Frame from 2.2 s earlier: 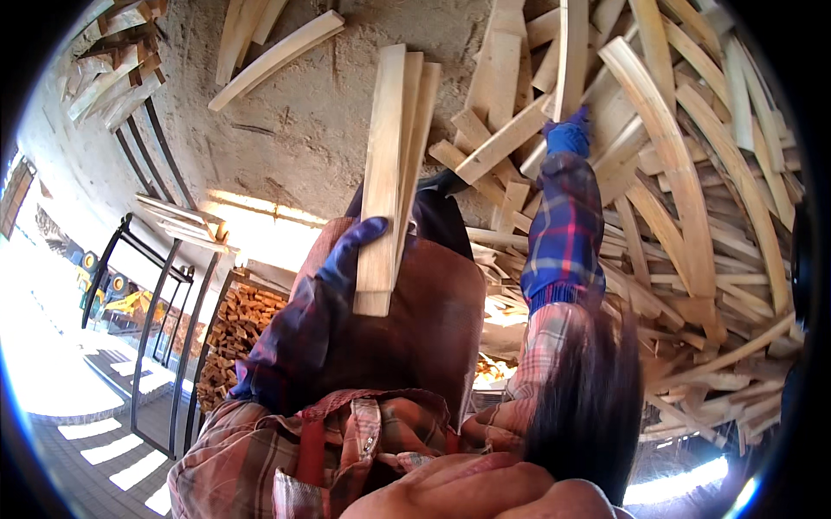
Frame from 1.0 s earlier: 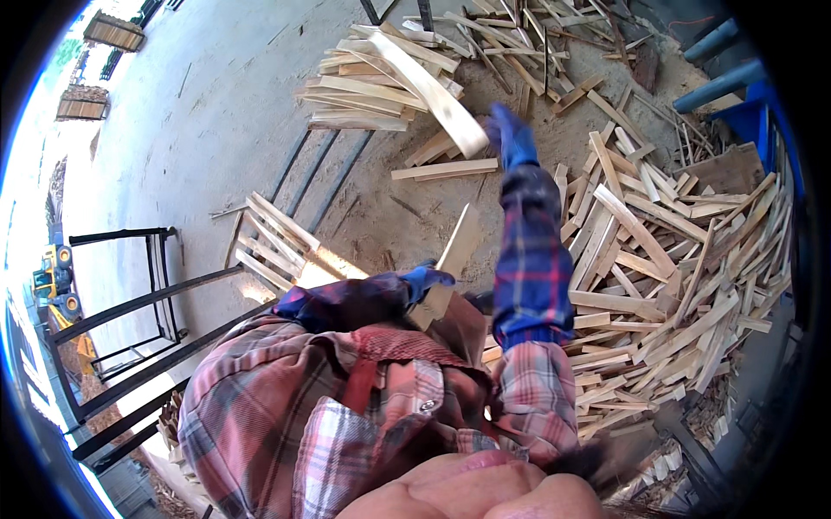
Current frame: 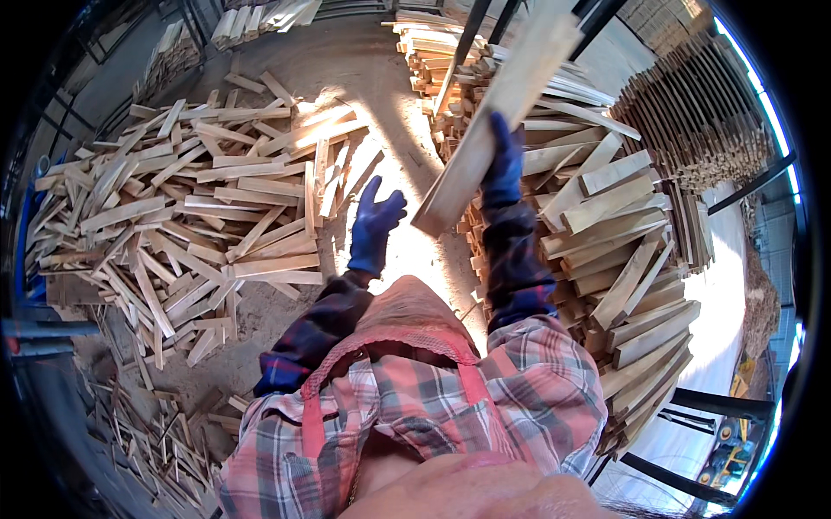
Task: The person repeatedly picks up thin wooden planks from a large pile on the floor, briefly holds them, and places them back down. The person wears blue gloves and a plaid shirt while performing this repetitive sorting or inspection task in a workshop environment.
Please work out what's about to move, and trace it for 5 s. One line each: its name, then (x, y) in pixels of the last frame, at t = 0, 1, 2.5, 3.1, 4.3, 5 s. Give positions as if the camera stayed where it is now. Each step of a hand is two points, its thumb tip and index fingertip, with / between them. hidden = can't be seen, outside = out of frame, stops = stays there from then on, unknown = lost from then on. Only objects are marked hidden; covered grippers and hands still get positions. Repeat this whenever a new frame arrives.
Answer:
thick brown plank: hidden hidden (143, 299) (179, 344) (164, 377) (163, 373)
wide tan plank: hidden hidden hidden (148, 294) (153, 258) hidden
left hand: (396, 200)/(379, 183) (208, 357)/(209, 349) (140, 294)/(146, 296) (176, 339)/(182, 337) (161, 377)/(168, 375) (160, 373)/(166, 371)
right hand: (501, 115)/(497, 107) (221, 378)/(224, 375) (146, 276)/(152, 272) (163, 251)/(165, 243) (134, 281)/(138, 269) (134, 281)/(137, 274)

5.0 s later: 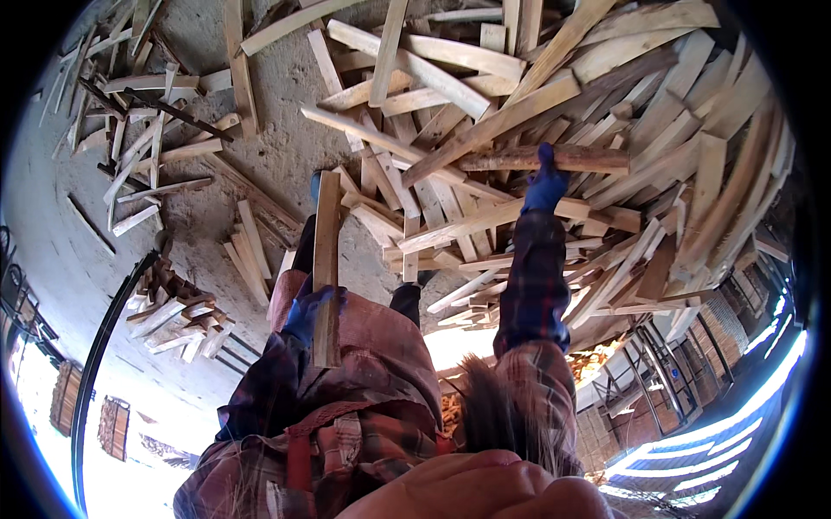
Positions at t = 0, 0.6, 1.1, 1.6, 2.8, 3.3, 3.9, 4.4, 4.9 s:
thick brown plank: (326, 269) (333, 245) (325, 263) (312, 244) (314, 235) (317, 242) (314, 244) (310, 237) (326, 255)
long brown plank: (491, 128) (494, 135) (469, 129) hidden hidden hidden hidden hidden hidden
long golden plank: (556, 52) (556, 52) (556, 52) (473, 62) hidden hidden hidden hidden hidden
light tan plank: hidden hidden hidden hidden (532, 24) outside hidden hidden hidden
pair of bark-edged planks: hidden hidden hidden hidden hidden (488, 59) (488, 59) (490, 73) (533, 116)
left hand: (331, 289)/(332, 278) (336, 268)/(339, 259) (331, 282)/(337, 278) (317, 267)/(318, 255) (314, 253)/(318, 242) (321, 258)/(325, 248) (317, 258)/(320, 249) (313, 252)/(314, 242) (329, 272)/(333, 262)
right hand: (544, 142)/(551, 142) (543, 90)/(565, 101) (474, 104)/(518, 89) (470, 62)/(528, 73) outside/(531, 1) outside (475, 129)/(498, 118) (499, 57)/(527, 60) (554, 131)/(578, 106)

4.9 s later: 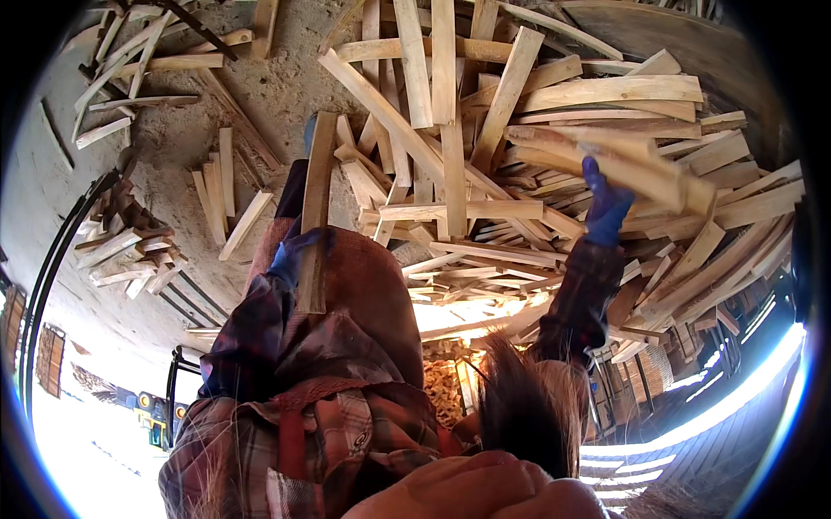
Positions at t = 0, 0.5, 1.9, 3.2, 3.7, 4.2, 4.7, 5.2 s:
thick brown plank: (316, 211) (386, 210) (320, 167) (278, 154) (287, 170) (302, 195) (275, 263) (193, 299)
pair of bark-edged planks: (610, 166) (607, 271) hidden hidden hidden hidden hidden hidden
pale flat plank: (443, 54) (443, 54) (443, 54) (400, 47) (268, 57) stops
orange-brown plank: (423, 48) (423, 48) (423, 48) (423, 48) (394, 52) outside (256, 317) hidden
left hand: (317, 231)/(320, 220) (381, 298)/(376, 253) (301, 200)/(309, 187) (267, 147)/(293, 150) (276, 168)/(293, 171) (281, 226)/(291, 215) (254, 353)/(265, 335) (182, 354)/(186, 343)
right hand: (587, 161)/(613, 149) (630, 242)/(638, 230) outside (403, 111)/(435, 91) (463, 56)/(463, 44) (660, 12)/(668, 8) (291, 277)/(293, 253) (265, 341)/(252, 329)

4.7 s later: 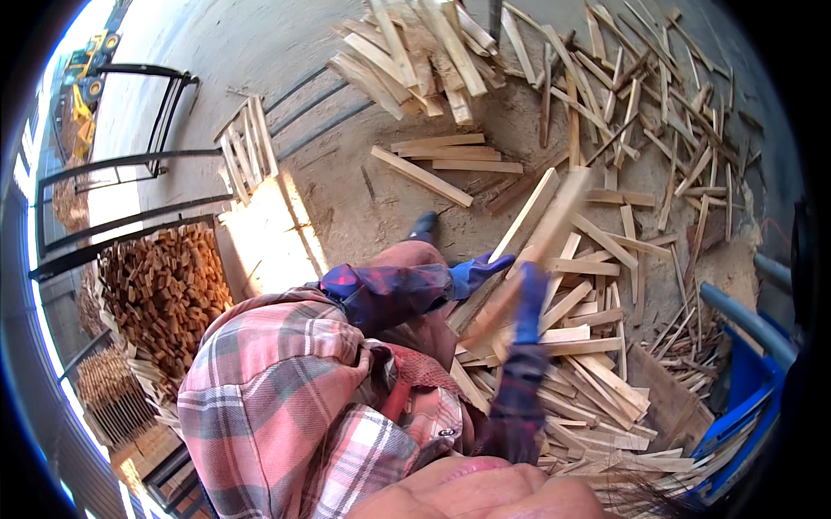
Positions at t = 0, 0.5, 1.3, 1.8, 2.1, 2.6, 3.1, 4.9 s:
thick brown plank: (506, 249) (357, 122) (345, 82) (345, 82) (345, 82) hidden hidden hidden
pale flat plank: (604, 241) (604, 241) (604, 241) (604, 241) (604, 241) (604, 241) (592, 198) (512, 216)
flat tan plank: hidden hidden hidden (586, 250) (586, 250) (586, 250) (588, 234) (526, 224)
left hand: (509, 260)/(510, 264) (350, 115)/(346, 118) (289, 133)/(297, 139) (335, 140)/(337, 147) (406, 201)/(399, 203) (487, 213)/(481, 214) (565, 195)/(582, 179) (499, 235)/(492, 241)
right hand: (531, 273)/(533, 269) (437, 245)/(449, 230) (465, 323)/(460, 317) (394, 310)/(390, 304) (406, 365)/(402, 353) (467, 329)/(458, 322) (552, 234)/(546, 233) (496, 271)/(497, 266)

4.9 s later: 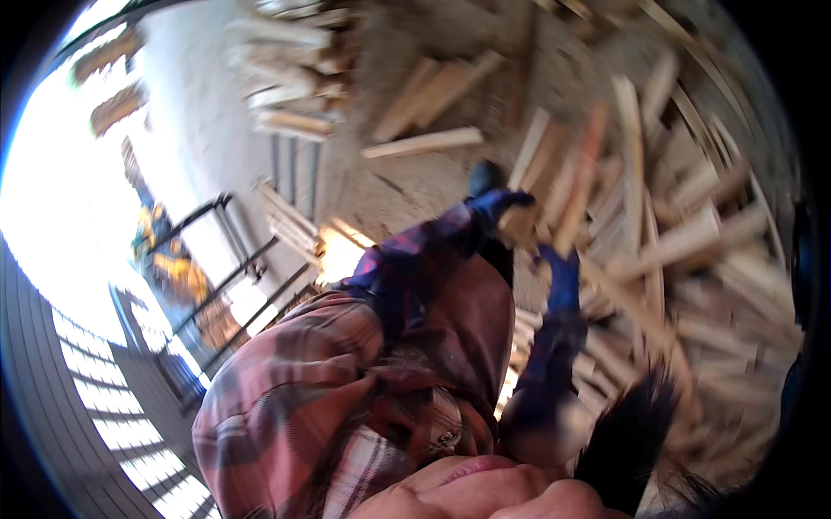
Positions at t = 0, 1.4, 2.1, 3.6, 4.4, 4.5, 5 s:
pale flat plank: (526, 162) (515, 168) (528, 178) (489, 212) (426, 181) (419, 176) (408, 182)
flat tan plank: (539, 175) (519, 188) (531, 202) (499, 223) (427, 186) (418, 179) (407, 185)
long narrow golden plank: (580, 175) (327, 4) (327, 4) (327, 4) (327, 4) (327, 4) (307, 15)
smooth yellowish plank: hidden hidden (611, 228) (574, 255) hidden hidden hidden
left hand: (522, 197)/(523, 203) (486, 225)/(488, 227) (482, 210)/(482, 207) (462, 247)/(459, 227) (422, 223)/(434, 216) (411, 216)/(425, 209) (399, 219)/(415, 216)
right hand: (540, 245)/(544, 234) (601, 209)/(622, 193) (598, 261)/(591, 275) (583, 264)/(553, 249) (428, 80)/(463, 60) (398, 28)/outside (361, 36)/(366, 23)

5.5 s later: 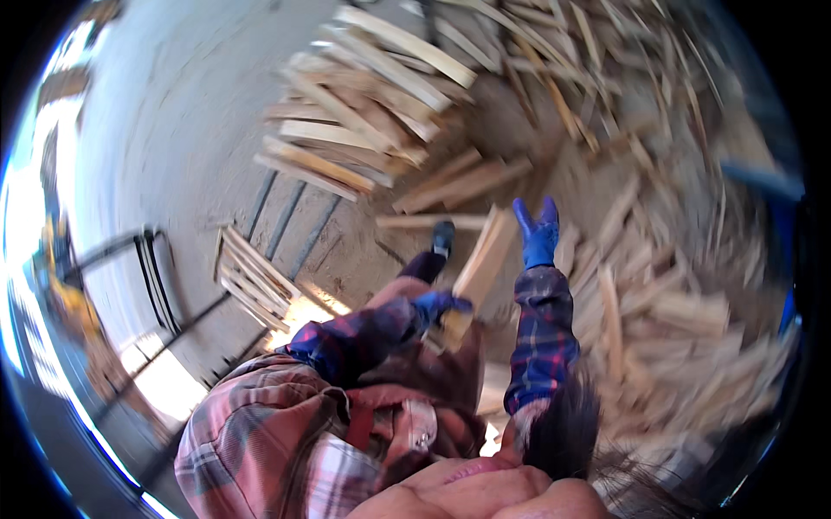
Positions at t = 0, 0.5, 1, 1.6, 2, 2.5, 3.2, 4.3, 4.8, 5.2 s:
pale flat plank: (473, 266) (505, 457) outside hidden hidden hidden hidden hidden hidden hidden
flat tan plank: (480, 276) (502, 461) outside hidden hidden hidden hidden hidden hidden hidden
short tan plank: hidden hidden hidden hidden (542, 298) (542, 298) (534, 303) (493, 313) (482, 301) (501, 297)
short pale plank: hidden hidden hidden hidden hidden hidden hidden (550, 304) (516, 286) (516, 300)
left hand: (461, 305)/(463, 310) (456, 469)/(473, 445) outside (458, 480)/(466, 466) (468, 422)/(475, 397) (494, 328)/(489, 326) (513, 318)/(511, 317) (514, 306)/(510, 311) (509, 290)/(505, 298) (525, 318)/(506, 304)
right hand: (514, 200)/(535, 196) (492, 474)/(487, 463) outside outside (481, 460)/(477, 447) (510, 374)/(501, 369) (495, 324)/(490, 320) (539, 323)/(546, 306) (517, 319)/(517, 306) (517, 337)/(508, 334)

